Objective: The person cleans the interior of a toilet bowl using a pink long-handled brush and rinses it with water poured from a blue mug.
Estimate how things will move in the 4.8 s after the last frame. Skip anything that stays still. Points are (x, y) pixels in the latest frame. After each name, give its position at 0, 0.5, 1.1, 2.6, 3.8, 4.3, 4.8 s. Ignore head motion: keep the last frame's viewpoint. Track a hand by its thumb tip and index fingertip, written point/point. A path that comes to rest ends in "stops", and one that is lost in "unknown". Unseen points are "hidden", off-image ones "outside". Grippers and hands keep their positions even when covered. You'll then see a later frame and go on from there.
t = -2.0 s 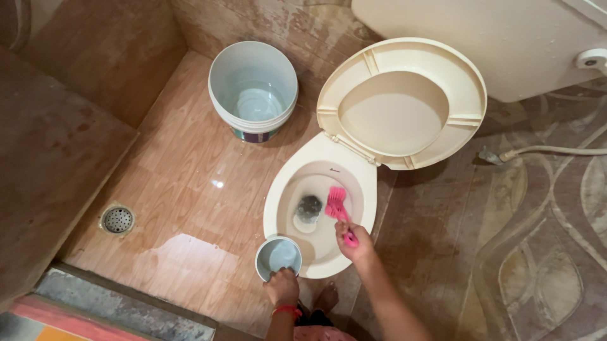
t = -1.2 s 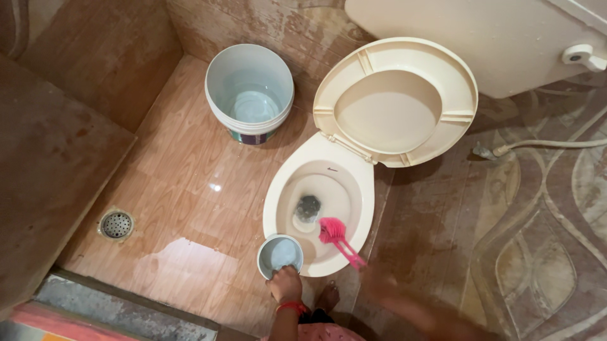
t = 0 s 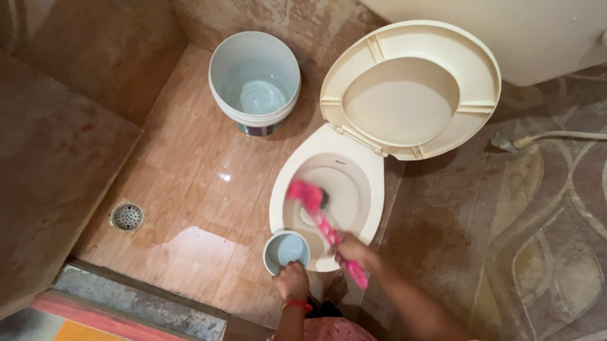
pink long-handled toilet brush: (326, 228) (365, 219) (336, 229) (336, 241) (342, 231) (339, 235) (342, 222)
right hand: (334, 250)/(331, 234) (379, 239)/(365, 225) (324, 247)/(327, 240) (332, 260)/(329, 258) (334, 253)/(338, 244) (333, 251)/(333, 254) (342, 240)/(342, 237)

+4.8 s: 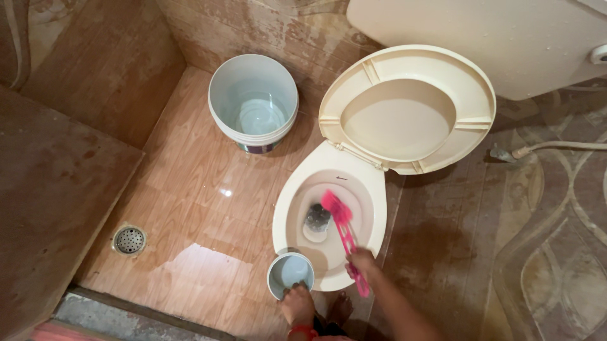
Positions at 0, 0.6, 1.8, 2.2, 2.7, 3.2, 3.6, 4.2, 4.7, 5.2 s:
pink long-handled toilet brush: (346, 237) (340, 230) (335, 233) (338, 248) (379, 246) (377, 246) (379, 250) (399, 237) (396, 225) (389, 218)
blue mug with dark label: (290, 276) (291, 276) (288, 279) (287, 279) (271, 289) (289, 279) (349, 249) (321, 266) (370, 196) (324, 264)
left hand: (301, 290)/(302, 290) (301, 288)/(303, 291) (298, 289)/(298, 294) (298, 292)/(299, 294) (303, 304)/(289, 290) (300, 300)/(294, 290) (365, 248)/(354, 240) (330, 278)/(320, 276) (383, 214)/(371, 212) (336, 257)/(324, 249)
right hand: (347, 255)/(347, 252) (336, 236)/(335, 242) (344, 251)/(340, 247) (345, 278)/(350, 260) (373, 278)/(379, 259) (376, 276)/(370, 254) (386, 284)/(381, 262) (404, 267)/(402, 246) (405, 258)/(402, 236) (401, 257)/(398, 233)

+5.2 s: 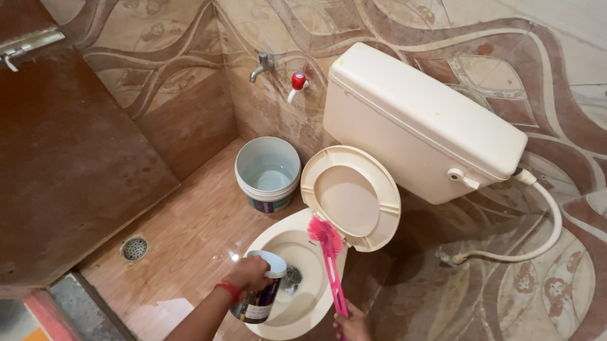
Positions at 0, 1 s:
pink long-handled toilet brush: (333, 275) (318, 233)
blue mug with dark label: (260, 285) (253, 265)
left hand: (271, 282)/(265, 274) (262, 269)/(256, 267)
right hand: (333, 312)/(339, 292) (327, 288)/(328, 264)

